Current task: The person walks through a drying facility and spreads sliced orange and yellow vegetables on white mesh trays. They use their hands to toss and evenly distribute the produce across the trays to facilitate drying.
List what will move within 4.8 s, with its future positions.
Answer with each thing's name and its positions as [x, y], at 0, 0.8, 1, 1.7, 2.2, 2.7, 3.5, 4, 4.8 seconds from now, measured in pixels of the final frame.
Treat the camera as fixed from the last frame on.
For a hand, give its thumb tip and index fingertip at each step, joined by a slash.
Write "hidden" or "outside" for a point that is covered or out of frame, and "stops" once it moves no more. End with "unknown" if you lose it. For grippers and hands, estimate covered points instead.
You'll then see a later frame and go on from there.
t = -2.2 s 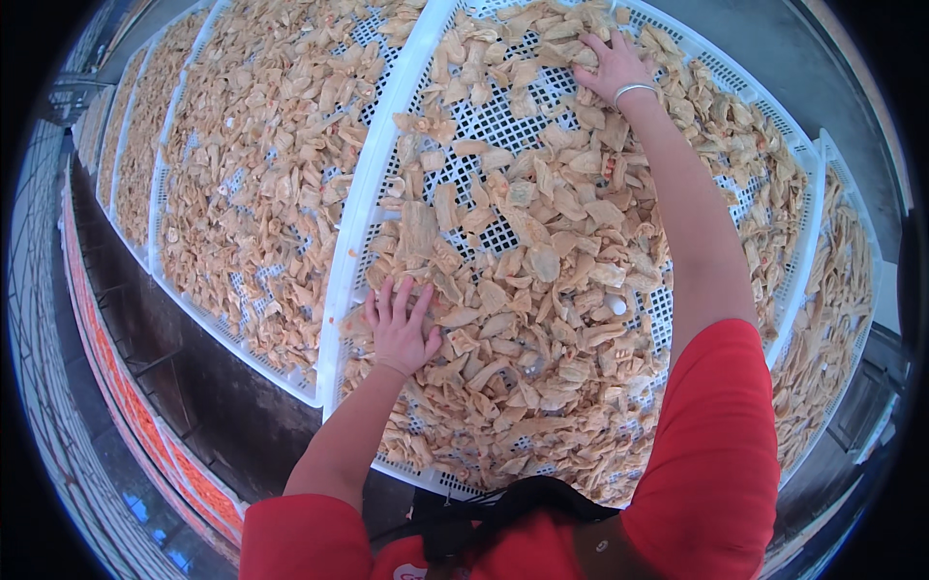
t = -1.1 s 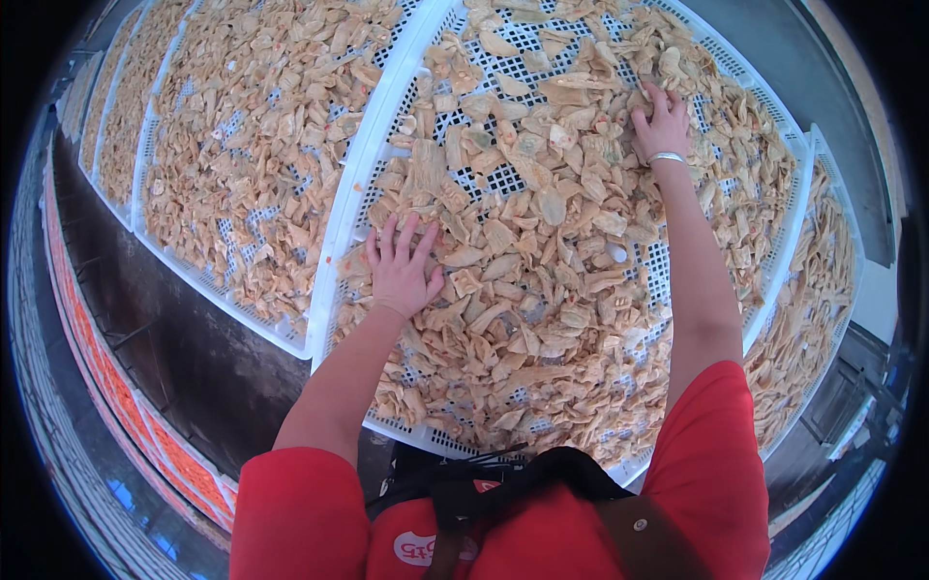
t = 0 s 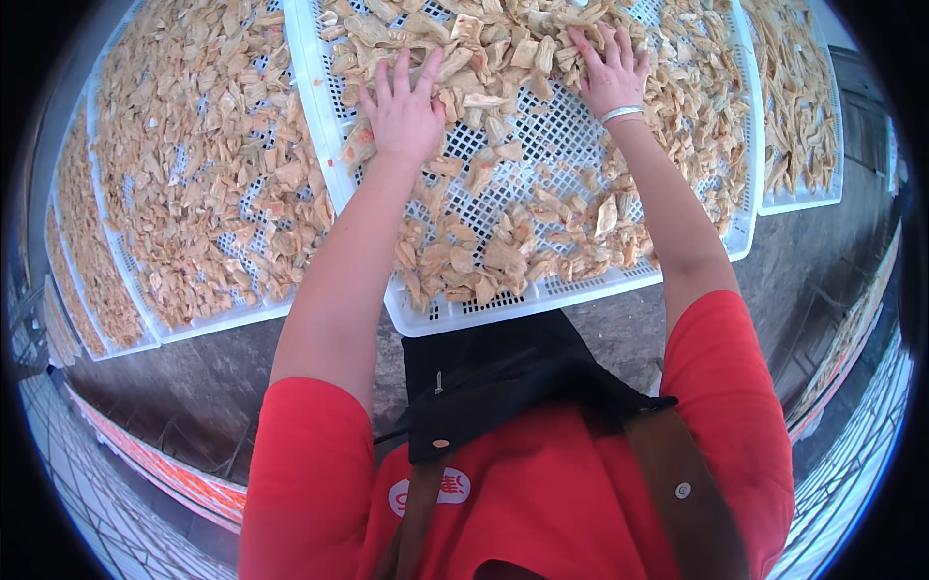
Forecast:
pile of pale yellow vegetable slices: [530, 65] outside stops
pile of pale yellow vegetable slices: [196, 152] [210, 185] [217, 174] [178, 190] [230, 141] [186, 140] [197, 131] [227, 118] [187, 122]
left hand: [443, 107]/[446, 65] [339, 259]/[325, 224] [258, 244]/[240, 207] [213, 276]/[193, 251] [131, 238]/[115, 225] [135, 245]/[120, 231] stops
right hand: [583, 79]/[579, 43] [385, 263]/[350, 234] [296, 236]/[267, 218] [262, 280]/[234, 258] [154, 142]/[142, 125] [154, 187]/[146, 166] [175, 77]/[185, 43] [136, 88]/[124, 82] [142, 101]/[144, 76]

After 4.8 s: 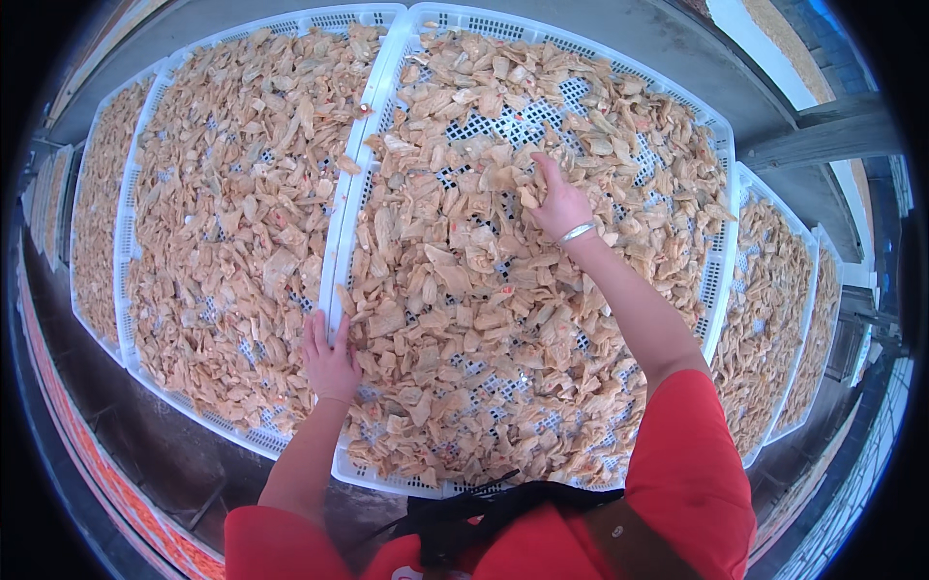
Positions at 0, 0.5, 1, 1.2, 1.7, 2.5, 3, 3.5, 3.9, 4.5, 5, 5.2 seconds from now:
pile of pale yellow vegetable slices: [523, 261] [519, 259] [522, 278] [513, 288] [514, 285] [518, 289] [521, 304] [538, 296] [523, 287] [592, 253] stops
pile of pale yellow vegetable slices: [232, 232] [232, 232] [232, 232] [232, 232] [232, 232] [232, 232] [232, 232] [232, 232] [232, 232] [231, 276] [218, 246] [227, 244]
left hand: [350, 346]/[346, 315] [350, 352]/[346, 319] [352, 344]/[350, 312] [346, 343]/[344, 312] [345, 343]/[343, 311] [352, 333]/[355, 305] [354, 333]/[360, 305] [360, 339]/[364, 307] [350, 342]/[337, 308] [176, 320]/[168, 301] [187, 336]/[173, 308] [159, 288]/[142, 263]
right hand: [529, 201]/[540, 165] [405, 162]/[417, 121] [630, 174]/[659, 164] [539, 200]/[565, 193] [616, 300]/[629, 267] [597, 378]/[623, 367] [444, 310]/[470, 283] [596, 367]/[627, 353] [461, 395]/[474, 364] [238, 227]/[256, 199] [203, 342]/[190, 308] [183, 252]/[176, 226]

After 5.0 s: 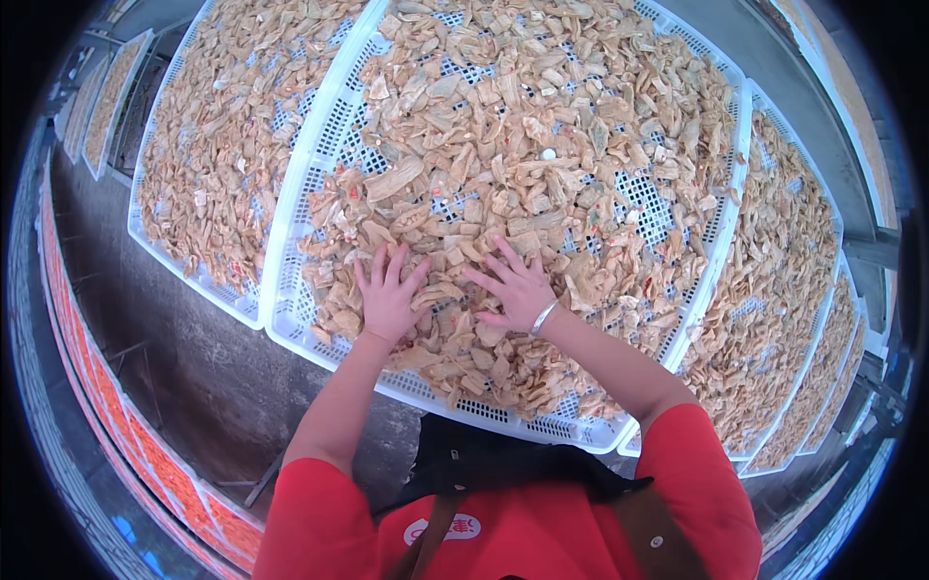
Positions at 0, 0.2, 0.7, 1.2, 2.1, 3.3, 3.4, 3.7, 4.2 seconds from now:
pile of pale yellow vegetable slices: [515, 196] [516, 198] [517, 189] [515, 178] [509, 162] [502, 174] [507, 175] [499, 168] [500, 191]
left hand: [426, 302]/[431, 262] [378, 227]/[360, 184] [395, 203]/[401, 161] [330, 125]/[345, 99] [330, 130]/[344, 107] [322, 127]/[338, 107] [323, 127]/[340, 106] [317, 127]/[334, 105] [327, 124]/[341, 103]
right hand: [482, 314]/[471, 267] [456, 187]/[443, 148] [578, 192]/[589, 174] [476, 77]/[475, 43] [433, 31]/[432, 7] [682, 114]/[699, 103] [683, 120]/[701, 110] [593, 138]/[596, 100] [514, 88]/[544, 64]

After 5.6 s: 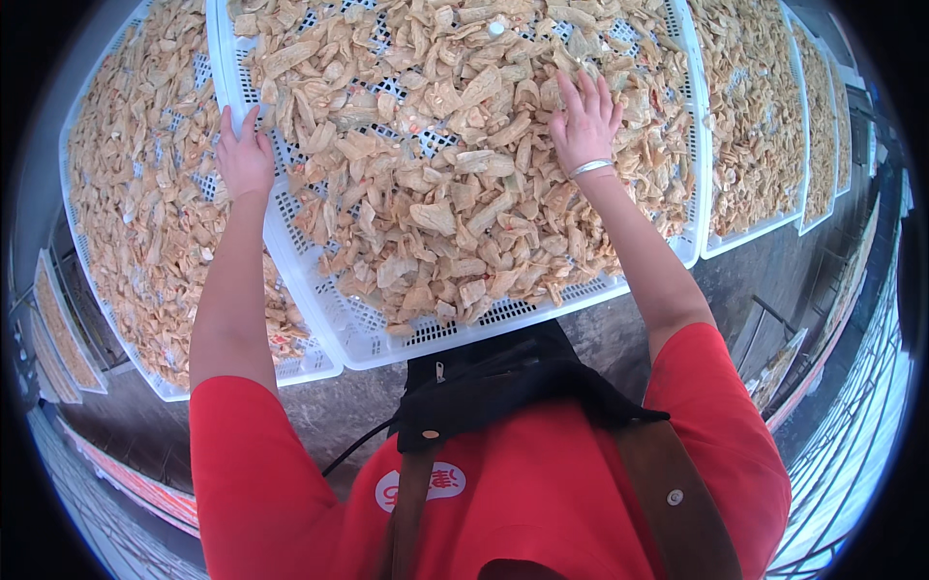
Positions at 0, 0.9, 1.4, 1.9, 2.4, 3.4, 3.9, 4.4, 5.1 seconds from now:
pile of pale yellow vegetable slices: [457, 116] [486, 137] [487, 135] [490, 121] [497, 82] [525, 4] stops
pile of pale yellow vegetable slices: [145, 196] [145, 196] [145, 196] [145, 196] [145, 196] [206, 240] [231, 233] [194, 194] [196, 175]
left hand: [258, 133]/[256, 107] [410, 293]/[416, 261] [459, 293]/[465, 265] [402, 324]/[389, 305] [323, 364]/[301, 349] [191, 342]/[170, 334] [133, 268]/[119, 262] [149, 243]/[136, 219] [114, 231]/[110, 230]
right hand: [555, 113]/[560, 75] [614, 197]/[617, 170] [500, 199]/[504, 168] [576, 218]/[586, 183] [412, 214]/[409, 188] [262, 321]/[244, 290] [189, 173]/[178, 142] [150, 221]/[140, 195] [114, 186]/[114, 162]

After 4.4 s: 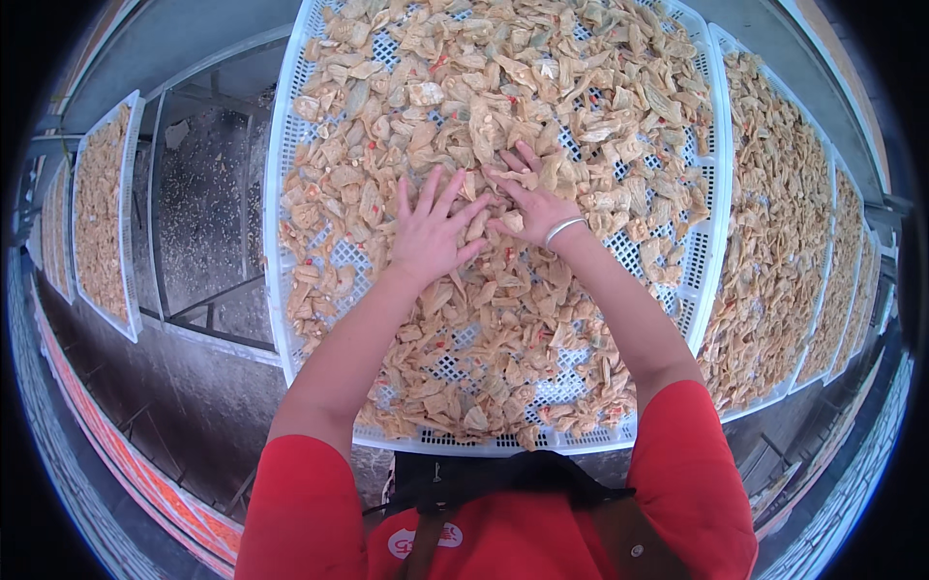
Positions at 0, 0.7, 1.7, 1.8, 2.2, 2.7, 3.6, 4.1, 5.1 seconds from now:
pile of pale yellow vegetable slices: [486, 203] [472, 133] [447, 108] [461, 129] [413, 114] [436, 142] [417, 248] [491, 245] [483, 175]
left hand: [476, 237]/[482, 193] [346, 163]/[330, 155] [345, 170]/[330, 162] [355, 168]/[340, 156] [355, 167]/[340, 149] [358, 162]/[341, 134] [449, 253]/[446, 210] [462, 190]/[483, 146] [417, 96]/[408, 67]
right hand: [498, 213]/[496, 167] [433, 111]/[447, 82] [528, 82]/[539, 56] [515, 25]/outside [397, 70]/[395, 36] [337, 36]/[349, 3] [514, 310]/[520, 267] [556, 253]/[516, 238] [574, 139]/[581, 112]

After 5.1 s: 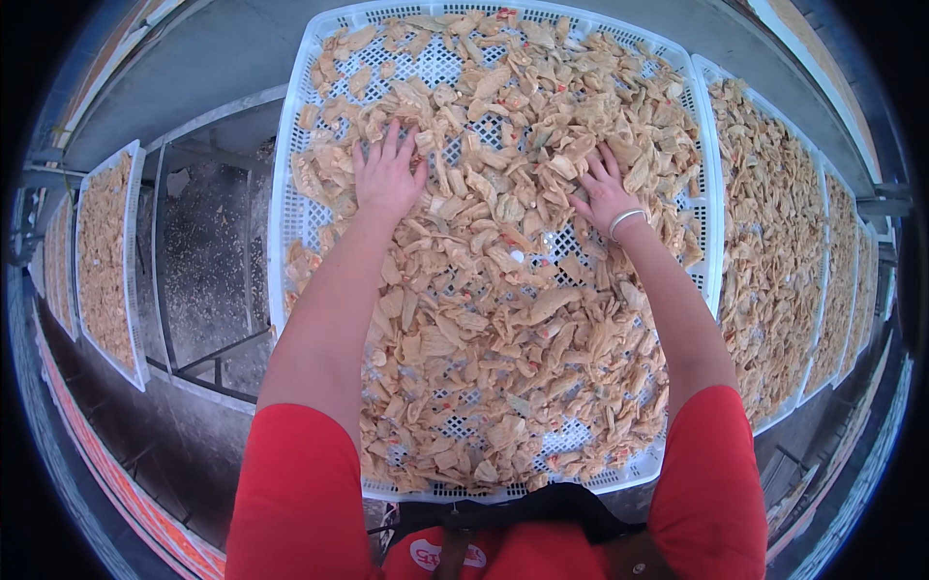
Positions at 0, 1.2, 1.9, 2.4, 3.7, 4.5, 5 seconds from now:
pile of pale yellow vegetable slices: [486, 254] [506, 446] [495, 512] stops
single pale yellow vegetable slice: hidden hidden [509, 351] [520, 390] [502, 437] [517, 442] [511, 448]
left hand: [419, 163]/[409, 133] [389, 410]/[383, 386] [529, 469]/[535, 454] [504, 416]/[502, 398] [489, 436]/[487, 421] [507, 455]/[510, 444] [498, 447]/[499, 434]
right hand: [572, 199]/[578, 171] [526, 415]/[543, 388] [492, 370]/[518, 342] [518, 404]/[541, 369] [514, 441]/[507, 427] [515, 449]/[528, 451] [507, 458]/[510, 451]

